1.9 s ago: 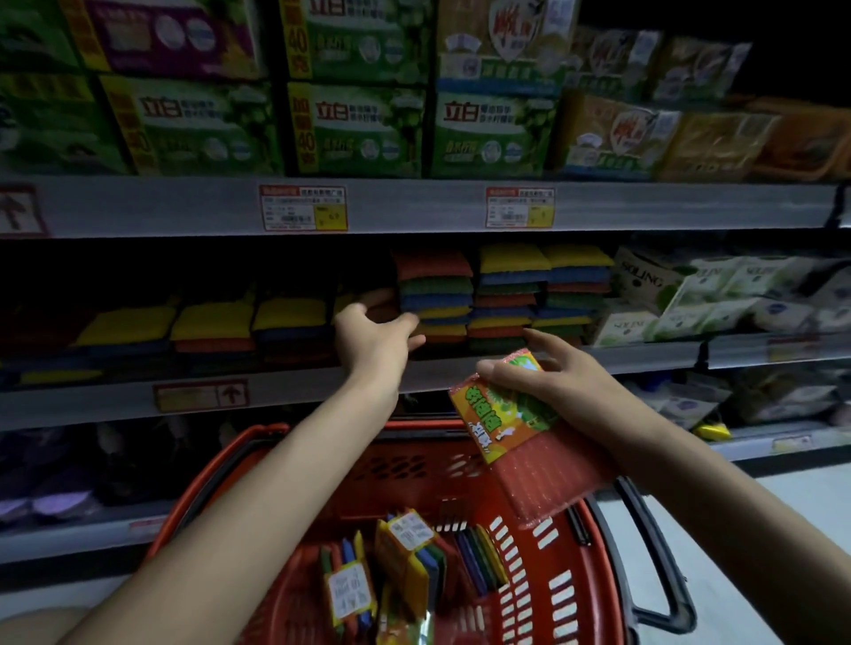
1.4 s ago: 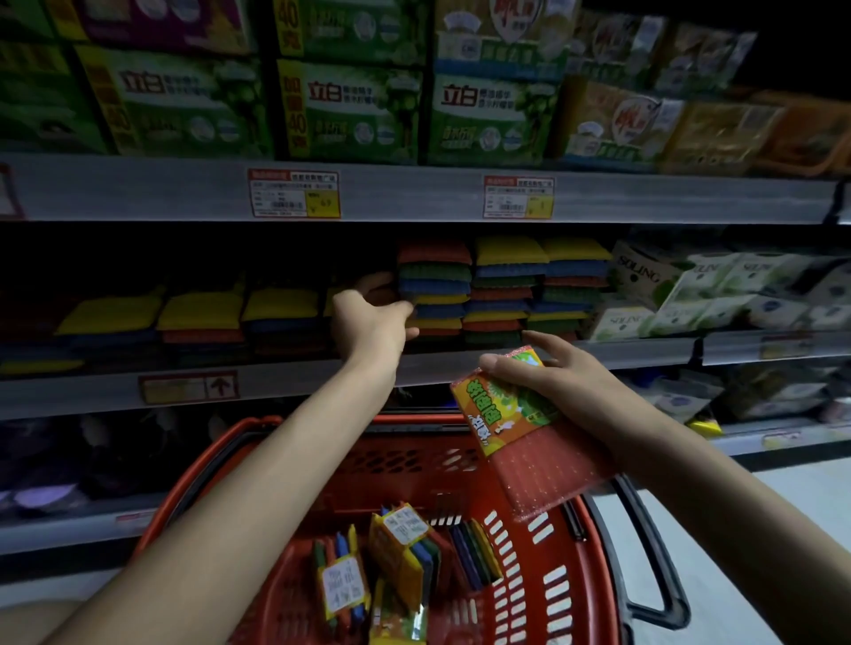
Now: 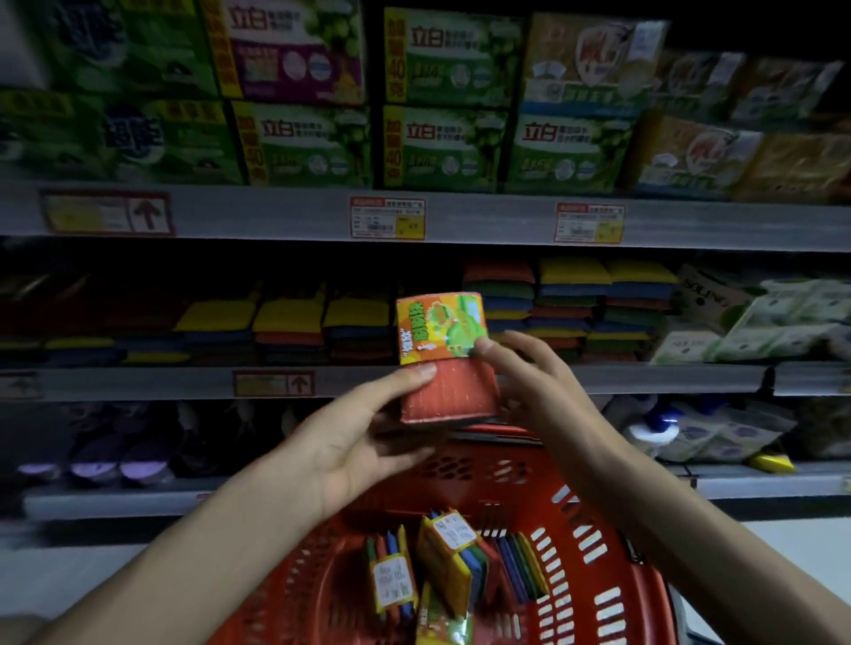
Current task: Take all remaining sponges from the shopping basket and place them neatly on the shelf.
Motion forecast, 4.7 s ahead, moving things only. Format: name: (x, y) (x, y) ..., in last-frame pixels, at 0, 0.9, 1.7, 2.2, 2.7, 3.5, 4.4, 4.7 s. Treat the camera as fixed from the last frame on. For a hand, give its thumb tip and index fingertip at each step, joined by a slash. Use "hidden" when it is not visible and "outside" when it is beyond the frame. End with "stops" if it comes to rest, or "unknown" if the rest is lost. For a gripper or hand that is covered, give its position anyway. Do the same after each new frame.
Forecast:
red-topped sponge pack: (445, 359) (421, 292) (426, 286) stops
left hand: (439, 380)/(435, 379) (379, 322)/(390, 319) (404, 330)/(386, 323) (405, 330)/(393, 324) (399, 327)/(395, 318) (425, 339)/(428, 337) (423, 392)/(426, 348) (410, 458)/(411, 403)
right hand: (480, 340)/(492, 329) (429, 341)/(456, 292) (496, 330)/(493, 335) (490, 324)/(487, 330) (495, 320)/(507, 328) (489, 347)/(487, 341) (483, 385)/(489, 336) (471, 485)/(465, 413)

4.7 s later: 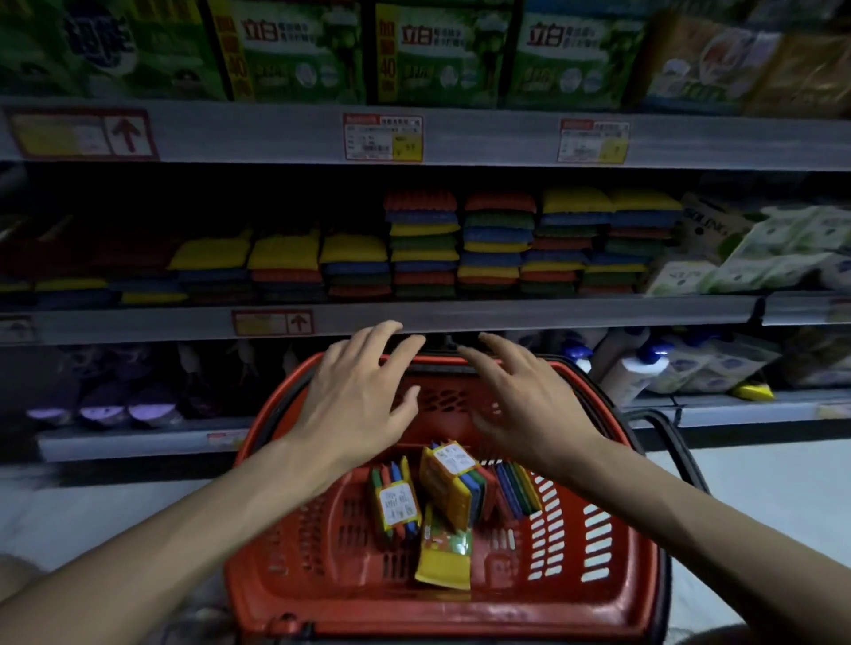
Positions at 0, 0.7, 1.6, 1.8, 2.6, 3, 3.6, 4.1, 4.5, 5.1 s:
yellow-topped sponge pack: (445, 549) (445, 549) (445, 549) (445, 549) (445, 549) (426, 543) (420, 515) (336, 420) (321, 360) (237, 323)
yellow-topped sponge pack: (453, 483) (453, 483) (403, 481) (404, 475) (463, 489) (477, 494) (483, 485) (442, 399) (443, 370) (402, 360)
left hand: (413, 387)/(412, 335) (311, 525)/(322, 463) (335, 522)/(334, 500) (351, 547)/(364, 517) (398, 546)/(406, 494) (420, 547)/(411, 495) (419, 511)/(410, 458) (341, 384)/(316, 325) (323, 329)/(326, 327) (256, 286)/(287, 296)
right hand: (471, 411)/(465, 345) (546, 528)/(534, 460) (389, 485)/(419, 457) (384, 485)/(419, 442) (459, 510)/(474, 448) (469, 519)/(483, 468) (454, 485)/(492, 451) (423, 358)/(427, 338) (400, 306)/(419, 313) (343, 277)/(348, 290)

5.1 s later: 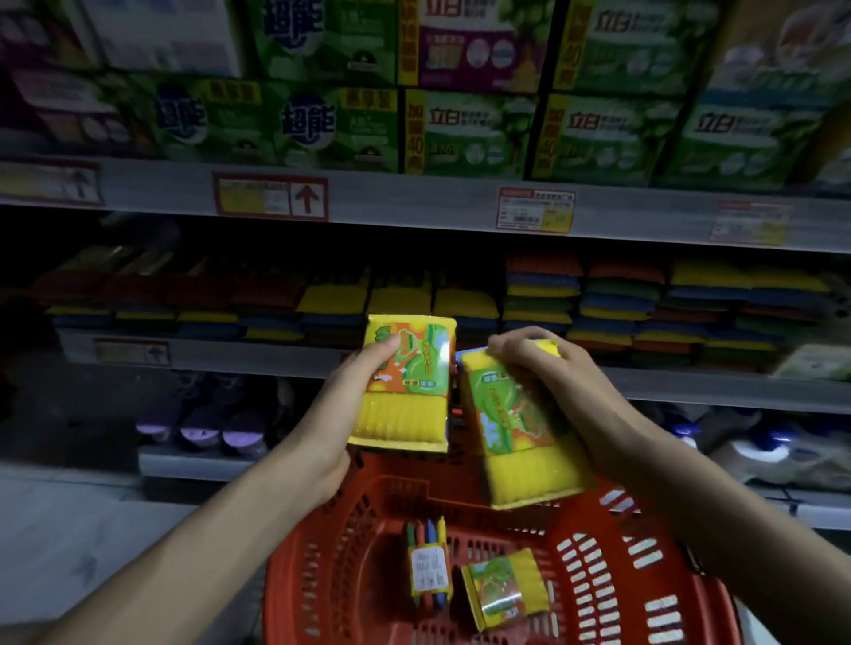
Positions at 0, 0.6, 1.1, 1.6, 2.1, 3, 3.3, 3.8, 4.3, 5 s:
yellow-topped sponge pack: (404, 383) (400, 348) (436, 318) (456, 280) (467, 283) (469, 275) stops
yellow-topped sponge pack: (523, 424) (542, 508) (521, 471) (509, 421) (515, 413) (563, 431) (573, 434) (586, 440) (583, 444) (567, 445)
left hand: (403, 341)/(421, 351) (403, 302)/(397, 325) (437, 335)/(433, 315) (457, 274)/(425, 297) (447, 335)/(435, 326) (452, 317)/(442, 317) (452, 317)/(439, 316) (452, 313)/(440, 317) (448, 316)/(441, 316) (493, 364)/(516, 381)
right hand: (492, 342)/(488, 352) (487, 423)/(457, 368) (476, 391)/(464, 332) (490, 338)/(490, 287) (489, 330)/(498, 290) (520, 351)/(524, 378) (531, 354)/(534, 381) (544, 359)/(548, 383) (542, 358)/(546, 384) (557, 340)/(545, 352)

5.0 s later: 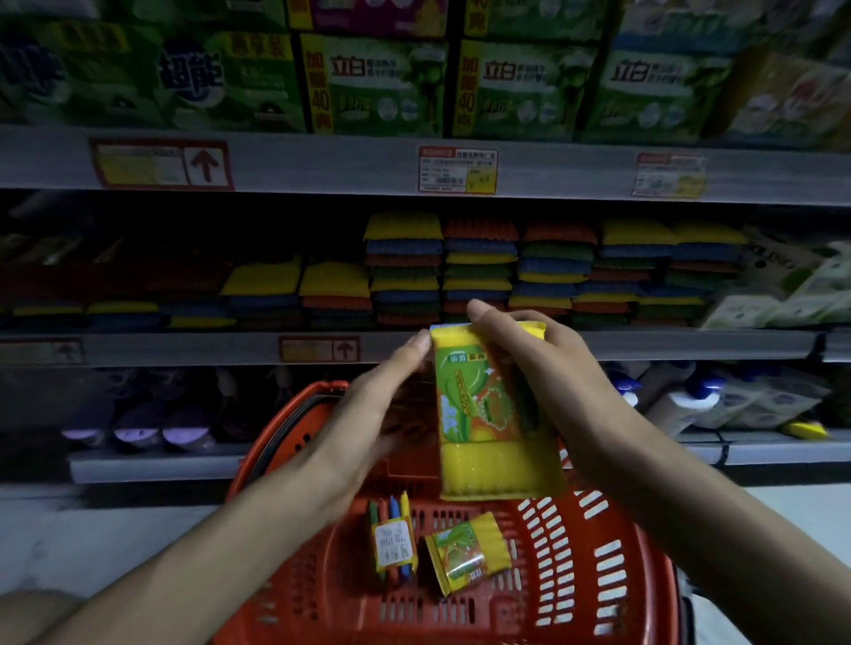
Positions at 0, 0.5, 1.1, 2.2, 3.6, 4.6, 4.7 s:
yellow-topped sponge pack: (495, 411) (471, 374) (473, 358) (302, 302) (320, 245) (330, 248) (330, 248)
left hand: (425, 336)/(452, 352) (463, 414)/(457, 362) (471, 402)/(460, 347) (268, 340)/(264, 339) (264, 243)/(268, 266) (317, 295)/(322, 300) (312, 295)/(317, 299)
right hand: (478, 305)/(474, 320) (442, 309)/(474, 307) (450, 314)/(470, 307) (334, 332)/(338, 317) (402, 290)/(399, 294) (408, 287)/(415, 294) (407, 288)/(416, 294)

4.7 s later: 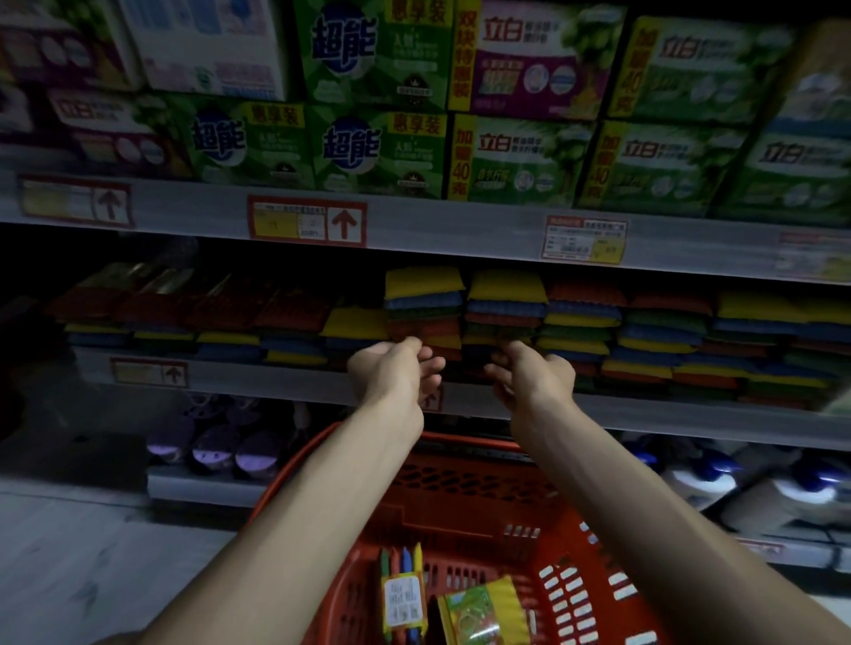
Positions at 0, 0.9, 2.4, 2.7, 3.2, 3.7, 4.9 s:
yellow-topped sponge pack: (402, 597) (402, 597) (402, 597) (402, 597) (407, 599) (406, 598) (425, 459)
yellow-topped sponge pack: (484, 616) (484, 616) (484, 616) (484, 616) (484, 616) (484, 642) (585, 512)
left hand: (413, 345)/(421, 350) (414, 343)/(417, 352) (417, 573)/(427, 511) (377, 641)/(388, 555) (416, 603)/(382, 551) (434, 592)/(376, 565) (421, 480)/(388, 409)
right hand: (503, 344)/(509, 349) (502, 346)/(515, 356) (503, 582)/(517, 506) outside/(547, 594) outside/(489, 592) outside/(465, 579) (560, 511)/(615, 401)

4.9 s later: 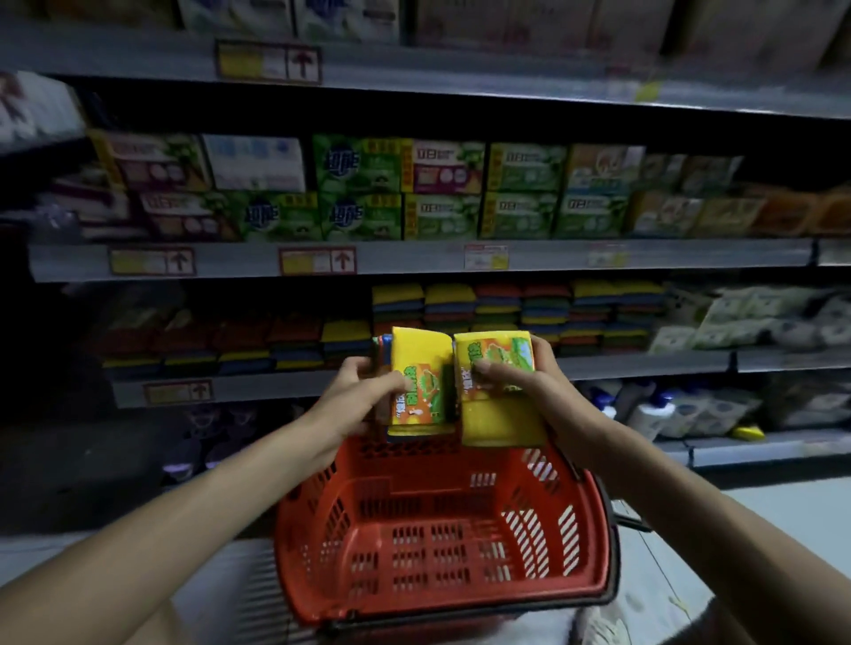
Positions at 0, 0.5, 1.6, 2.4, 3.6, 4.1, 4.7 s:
yellow-topped sponge pack: (415, 382) (373, 373) (365, 386) (368, 390) (369, 349) (338, 350) (323, 323)
yellow-topped sponge pack: (500, 388) (453, 398) (445, 436) (462, 430) (432, 429) (418, 438) (380, 435)
left hand: (418, 378)/(389, 361) (361, 367)/(360, 363) (365, 374)/(347, 346) (365, 383)/(346, 360) (347, 359)/(341, 352) (338, 376)/(327, 363) (312, 343)/(304, 347)
right hand: (482, 371)/(508, 333) (432, 377)/(442, 360) (402, 386)/(397, 370) (404, 403)/(402, 353) (402, 369)/(403, 357) (376, 378)/(380, 359) (340, 382)/(354, 334)

